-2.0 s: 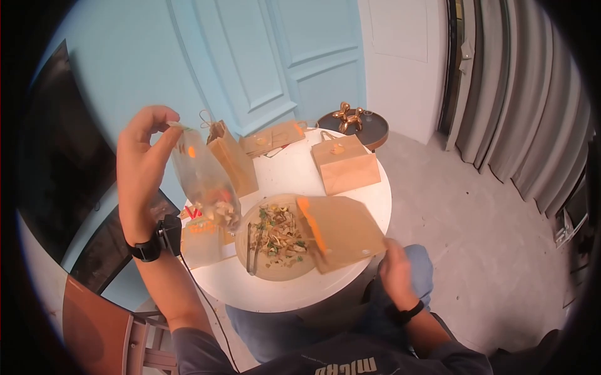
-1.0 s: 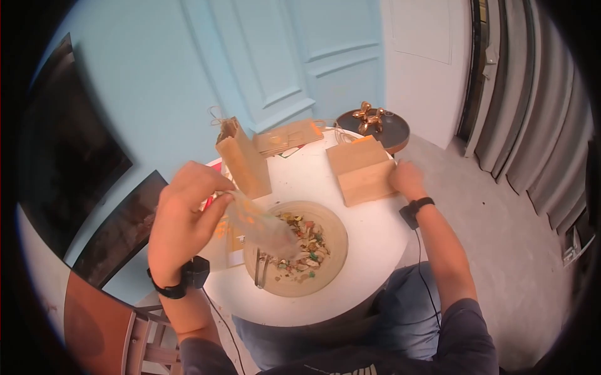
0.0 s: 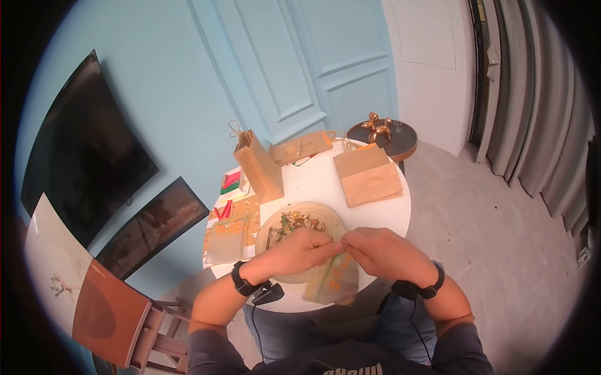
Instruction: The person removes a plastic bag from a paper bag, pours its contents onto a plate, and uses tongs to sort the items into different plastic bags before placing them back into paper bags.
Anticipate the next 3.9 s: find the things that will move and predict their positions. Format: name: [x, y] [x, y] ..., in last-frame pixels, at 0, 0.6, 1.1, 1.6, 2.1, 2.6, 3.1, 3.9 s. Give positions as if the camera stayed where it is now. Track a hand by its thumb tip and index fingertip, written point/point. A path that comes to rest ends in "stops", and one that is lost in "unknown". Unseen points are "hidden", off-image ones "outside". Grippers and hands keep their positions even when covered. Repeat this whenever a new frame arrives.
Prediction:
clear zip bag with orange print: [333, 277] [370, 267] [379, 233] [365, 222] [304, 230] [288, 225] [287, 201] [283, 202]
metal tongs: [269, 238] [269, 238] [267, 236] [266, 235] [252, 240] [253, 244] [255, 238] hidden
left hand: [340, 248]/[322, 263] [344, 250]/[329, 253] [340, 204]/[318, 215] [278, 240]/[263, 243] [258, 252]/[250, 256] [259, 253]/[252, 259] [264, 251]/[257, 255] [265, 229]/[263, 222]
right hand: [352, 251]/[346, 246] [413, 266]/[405, 251] [401, 252]/[383, 229] [397, 221]/[380, 215] [313, 207]/[315, 206] [283, 196]/[299, 194] [272, 175]/[287, 166] [283, 163]/[299, 166]

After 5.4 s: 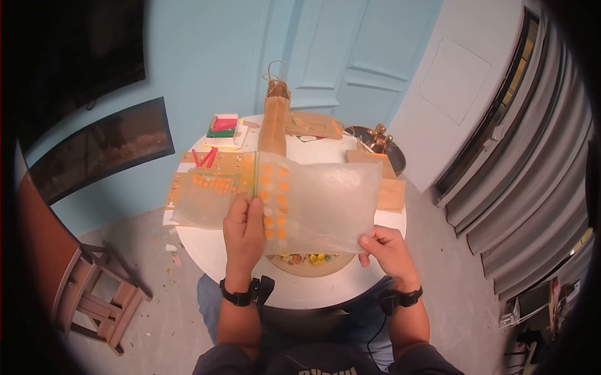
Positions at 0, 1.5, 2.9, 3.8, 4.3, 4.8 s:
clear zip bag with orange print: [314, 204] [205, 199] [212, 195] stops
brown paper bag with handles: [274, 122] [274, 122] [380, 145] [420, 217] [428, 224] [440, 225]
clear zip bag with white label: hidden hidden hidden hidden [424, 200] [455, 140]
left hand: [256, 200]/[260, 213] [181, 202]/[175, 196] [251, 215]/[242, 202] [405, 215]/[404, 218] [424, 189]/[417, 197] [454, 84]/[456, 94]
right hand: [359, 240]/[356, 241] [235, 215]/[226, 209] [416, 113]/[418, 111] [425, 249]/[429, 242] [431, 249]/[432, 241] [430, 252]/[447, 222]

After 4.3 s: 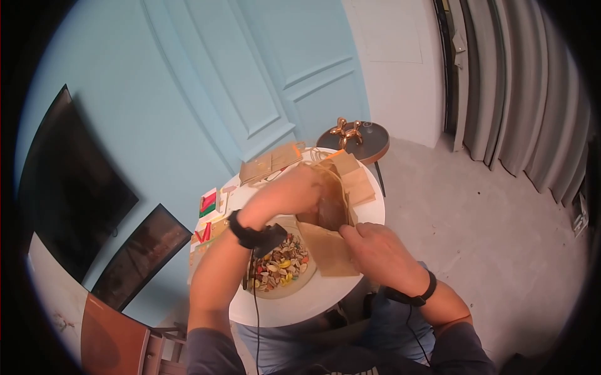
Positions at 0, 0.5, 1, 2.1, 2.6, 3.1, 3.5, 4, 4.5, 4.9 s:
brown paper bag with handles: [331, 225] [350, 218] [360, 225] [348, 201] [338, 186] [332, 186] stops
clear zip bag with white label: [329, 199] [265, 149] [234, 194] [198, 219] [207, 224] [227, 252] [254, 282] [285, 315] [305, 303] [314, 296]
left hand: [316, 191]/[322, 199] [205, 126]/[224, 121] [185, 169]/[196, 164] [163, 196]/[173, 187] [173, 201]/[177, 195] [202, 224]/[195, 222] [256, 262]/[241, 264] [309, 271]/[292, 288] [306, 296]/[302, 301] [322, 301]/[314, 302]
right hand: [357, 245]/[350, 238] [368, 245]/[370, 206] [368, 258]/[376, 250] [391, 235]/[391, 234] [363, 178]/[368, 177] [337, 196]/[343, 188] [274, 288]/[277, 282] [286, 300]/[300, 302] [311, 285]/[313, 292] [311, 284]/[316, 292]

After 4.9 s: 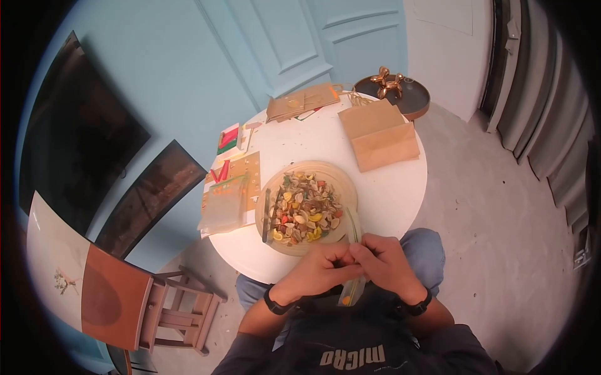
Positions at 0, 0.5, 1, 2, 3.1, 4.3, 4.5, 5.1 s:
clear zip bag with white label: [352, 262] [355, 259] [352, 262] [360, 253] [389, 213] [396, 211] [391, 213] [392, 205]
metal tongs: [269, 216] [269, 216] [269, 216] [269, 216] [269, 203] [268, 202] [286, 199] [255, 235]
left hand: [362, 270]/[353, 270] [360, 268]/[356, 273] [358, 273]/[341, 276] [333, 227]/[322, 232] [272, 219]/[260, 220] [270, 217]/[261, 214] [292, 208]/[281, 204] [253, 249]/[245, 245]
right hand: [352, 247]/[353, 256] [359, 252]/[352, 258] [359, 259]/[347, 258] [398, 273]/[396, 276] [427, 223]/[402, 208] [435, 224]/[410, 207] [433, 224]/[407, 208] [432, 215]/[411, 200]

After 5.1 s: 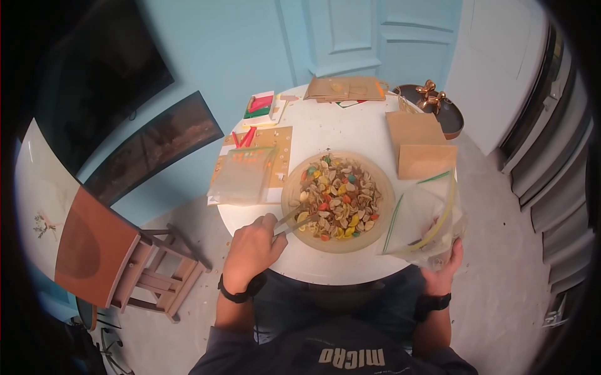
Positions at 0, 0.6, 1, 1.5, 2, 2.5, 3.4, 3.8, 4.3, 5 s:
clear zip bag with white label: [424, 220] [357, 171] [347, 157] [352, 114] [361, 126] [368, 131] [315, 161] [330, 166] [307, 152] [315, 161]
metal tongs: [291, 221] [284, 192] [278, 195] [277, 197] [276, 195] [281, 170] [248, 187] [255, 188] [239, 181] [239, 186]
left hand: [279, 235]/[270, 228] [271, 209]/[264, 206] [271, 210]/[265, 206] [271, 210]/[262, 211] [270, 210]/[261, 211] [277, 196]/[272, 192] [278, 200]/[273, 198] [282, 200]/[278, 198] [267, 190]/[263, 187] [266, 193]/[260, 191]
right hand: [459, 240]/[443, 220] [362, 160]/[367, 154] [345, 135]/[358, 133] [345, 80]/[371, 84] [363, 85]/[385, 94] [384, 84]/[390, 100] [378, 118]/[362, 121] [385, 130]/[375, 136] [364, 183]/[357, 184] [368, 184]/[364, 185]

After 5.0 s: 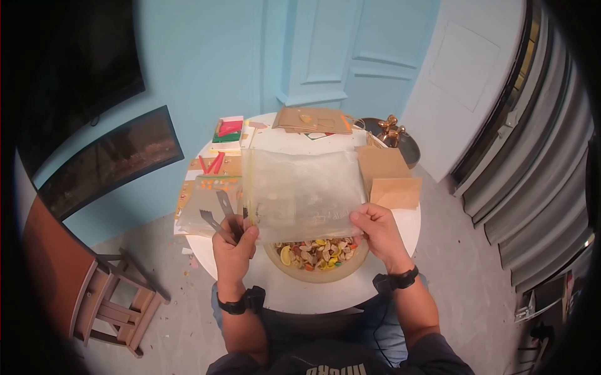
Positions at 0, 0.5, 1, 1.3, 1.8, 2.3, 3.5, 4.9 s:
clear zip bag with white label: [304, 195] [316, 207] [309, 212] [310, 221] [316, 236] [320, 256] [354, 225] [363, 228]
metal tongs: [223, 218] [227, 218] [235, 222] [241, 239] [236, 246] [224, 225] [232, 194] [257, 215]
left hand: [254, 227]/[246, 224] [258, 232]/[251, 230] [261, 239]/[255, 234] [267, 250]/[261, 243] [260, 258]/[259, 248] [253, 235]/[254, 235] [233, 203]/[216, 206] [325, 238]/[318, 237]
right hand: [353, 217]/[348, 218] [378, 184]/[368, 190] [371, 185]/[363, 193] [360, 192]/[356, 186] [368, 197]/[364, 200] [375, 208]/[372, 213] [385, 220]/[384, 217] [389, 227]/[393, 221]

